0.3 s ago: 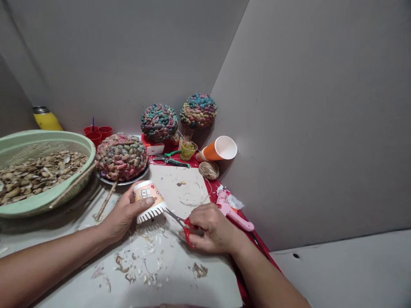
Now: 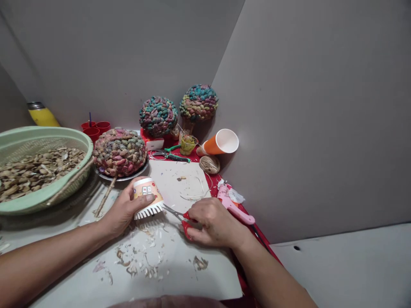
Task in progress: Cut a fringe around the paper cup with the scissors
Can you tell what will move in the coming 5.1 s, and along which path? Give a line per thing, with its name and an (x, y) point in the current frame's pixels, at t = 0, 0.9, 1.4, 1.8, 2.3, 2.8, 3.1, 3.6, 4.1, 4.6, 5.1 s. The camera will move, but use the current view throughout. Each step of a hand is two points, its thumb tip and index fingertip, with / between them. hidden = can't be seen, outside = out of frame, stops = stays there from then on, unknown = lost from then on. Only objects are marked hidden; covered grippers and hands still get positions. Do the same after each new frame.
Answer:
small patterned paper cup: (147, 197) (146, 199) (147, 199) (147, 201) (145, 198) (150, 200) (150, 200) (154, 196) (156, 194) (159, 190) (163, 191)
red-handled scissors: (184, 220) (182, 220) (181, 221) (179, 223) (181, 212) (183, 198) (185, 192) (195, 190) (213, 194) (206, 184) (200, 183)
right hand: (187, 223)/(197, 230) (186, 224)/(194, 228) (190, 229)/(199, 231) (188, 229)/(195, 233) (184, 217)/(196, 226) (180, 204)/(195, 212) (181, 198)/(195, 207) (186, 193)/(200, 205) (199, 200)/(195, 195) (194, 188)/(197, 193) (192, 184)/(196, 190)

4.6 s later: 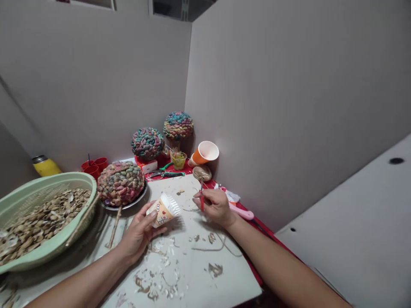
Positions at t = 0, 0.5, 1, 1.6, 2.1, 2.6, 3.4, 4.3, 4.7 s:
small patterned paper cup: (164, 210) (167, 210) (163, 209) (158, 208) (154, 204) (156, 208) (165, 208) (158, 203) (158, 203)
red-handled scissors: (202, 194) (197, 195) (195, 192) (186, 195) (168, 204) (170, 206) (179, 202) (188, 195) (207, 180)
left hand: (158, 211)/(157, 203) (158, 210)/(158, 204) (152, 203)/(163, 204) (151, 205)/(164, 207) (149, 205)/(160, 207) (149, 206)/(163, 208) (162, 224)/(158, 205) (150, 212)/(150, 201) (147, 208)/(151, 201)
right hand: (193, 200)/(197, 205) (190, 197)/(197, 203) (187, 197)/(200, 204) (174, 202)/(172, 197) (156, 217)/(165, 195) (159, 220)/(169, 191) (167, 216)/(176, 186) (179, 206)/(178, 187) (201, 185)/(196, 185)

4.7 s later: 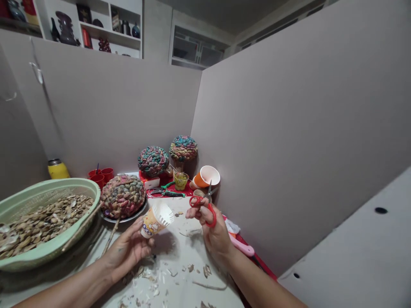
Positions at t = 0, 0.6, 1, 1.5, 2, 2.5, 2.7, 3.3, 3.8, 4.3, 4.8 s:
small patterned paper cup: (156, 220) (158, 232) (157, 230) stops
red-handled scissors: (205, 204) (193, 237) (189, 250) (187, 252) (185, 253) (185, 254) (185, 254) (184, 254) (183, 257) stops
right hand: (199, 208)/(195, 207) (193, 257)/(189, 260) (192, 273)/(199, 269) (189, 270)/(200, 270) (186, 271)/(200, 271) (185, 270)/(201, 273) (185, 270)/(200, 274) (183, 268)/(197, 274) (183, 271)/(198, 276) (179, 269)/(197, 270) (177, 273)/(197, 272)

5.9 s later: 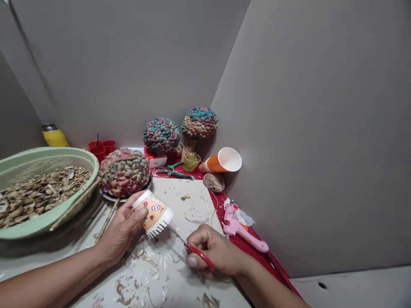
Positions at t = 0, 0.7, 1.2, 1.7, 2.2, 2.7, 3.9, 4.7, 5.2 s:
small patterned paper cup: (153, 213) (154, 213) (154, 213) (153, 212) (151, 211) (150, 213) (150, 220) stops
red-handled scissors: (187, 245) (188, 247) (189, 248) (188, 248) (188, 247) (192, 253) (183, 249) (178, 251) (176, 250)
left hand: (147, 205)/(149, 193) (149, 209)/(149, 192) (150, 212)/(149, 190) (151, 214)/(147, 192) (149, 215)/(144, 191) (147, 206)/(146, 194) (156, 209)/(155, 205) (157, 210)/(153, 209) (156, 208)/(152, 210)
right hand: (185, 266)/(202, 268) (188, 268)/(203, 268) (192, 269)/(206, 272) (191, 268)/(206, 273) (191, 266)/(206, 272) (191, 282)/(210, 268) (187, 256)/(196, 259) (181, 256)/(191, 257) (182, 257)/(191, 264)

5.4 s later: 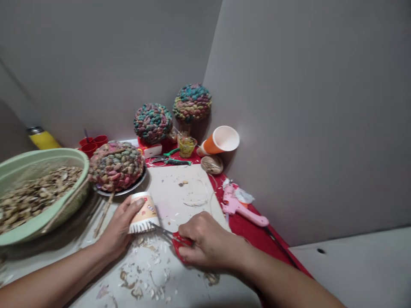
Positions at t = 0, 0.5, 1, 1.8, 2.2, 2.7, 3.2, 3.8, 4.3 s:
small patterned paper cup: (144, 213) (138, 214) (138, 213) (138, 214) (137, 215) (136, 212) (136, 210) stops
red-handled scissors: (175, 238) (174, 235) (174, 236) (173, 240) (173, 243) (177, 248) (178, 247) (179, 244) (179, 242)
left hand: (148, 199)/(148, 201) (140, 198)/(146, 200) (139, 197)/(144, 200) (139, 199)/(144, 199) (138, 200)/(143, 200) (134, 199)/(139, 195) (134, 198)/(136, 186) stops
right hand: (180, 246)/(190, 250) (179, 243)/(187, 246) (180, 244)/(188, 249) (176, 250)/(192, 253) (171, 260)/(196, 253) (175, 278)/(199, 262) (180, 267)/(197, 273) (181, 260)/(196, 273) (179, 254)/(193, 269)

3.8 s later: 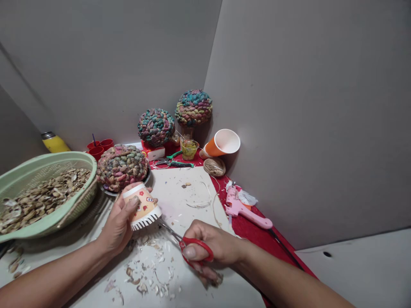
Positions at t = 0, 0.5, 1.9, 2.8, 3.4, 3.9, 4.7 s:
red-handled scissors: (182, 240) (182, 239) (182, 240) (188, 233) (186, 233) (187, 232) (187, 236)
left hand: (141, 196)/(140, 186) (142, 197)/(140, 186) (142, 200)/(145, 187) (140, 194)/(143, 187) (142, 198)/(148, 190) (142, 199)/(147, 190) (144, 202)/(147, 185)
right hand: (184, 255)/(198, 269) (182, 249)/(195, 266) (184, 257)/(201, 264) (189, 251)/(206, 260) stops

